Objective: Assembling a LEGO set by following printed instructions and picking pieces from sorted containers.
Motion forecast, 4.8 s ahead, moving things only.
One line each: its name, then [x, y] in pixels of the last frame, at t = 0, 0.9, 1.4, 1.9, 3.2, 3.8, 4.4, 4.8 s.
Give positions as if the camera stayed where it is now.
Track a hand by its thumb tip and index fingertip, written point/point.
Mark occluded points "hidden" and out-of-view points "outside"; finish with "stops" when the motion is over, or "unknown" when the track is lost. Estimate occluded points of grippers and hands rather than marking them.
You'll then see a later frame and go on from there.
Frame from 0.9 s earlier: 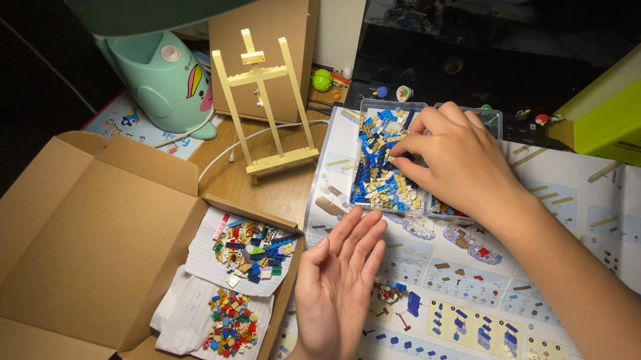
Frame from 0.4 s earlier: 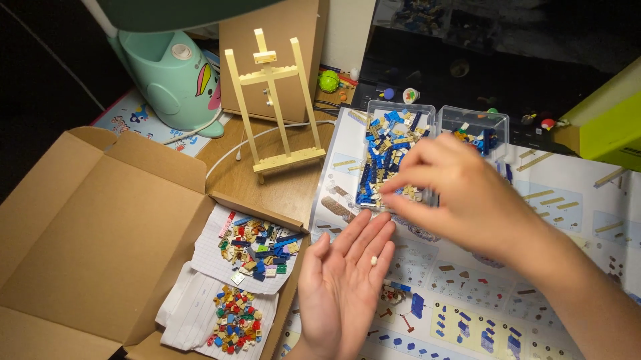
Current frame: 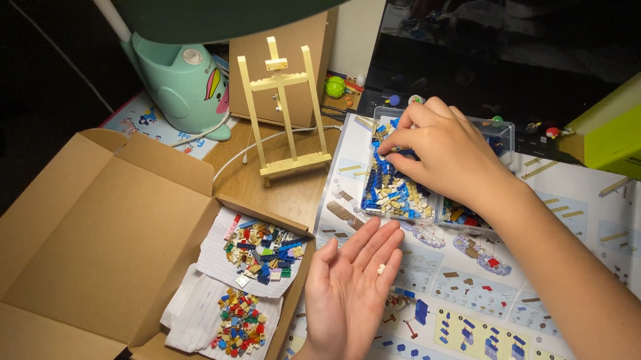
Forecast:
left hand: [334, 239]/[379, 220] [333, 240]/[378, 219] [334, 241]/[379, 221] [334, 243]/[379, 223] outside outside outside/[573, 351] outside/[558, 334]
right hand: [390, 159]/[382, 153] [386, 160]/[383, 156] [384, 160]/[381, 155] [384, 158]/[387, 158] outside outside outside outside

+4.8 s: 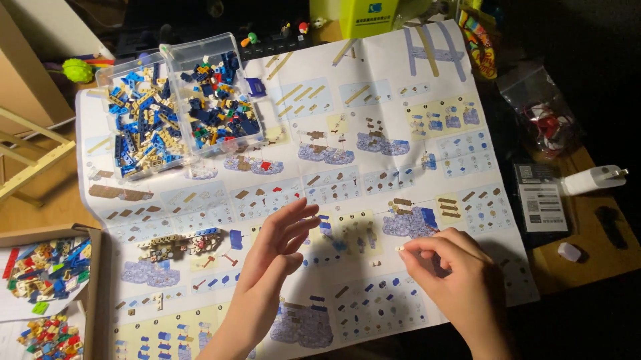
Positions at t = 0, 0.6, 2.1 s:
left hand: [295, 258]/[309, 204] [293, 238]/[305, 219] [224, 240]/[241, 216]
right hand: [405, 252]/[409, 255] [365, 274]/[373, 250] [392, 251]/[388, 224]

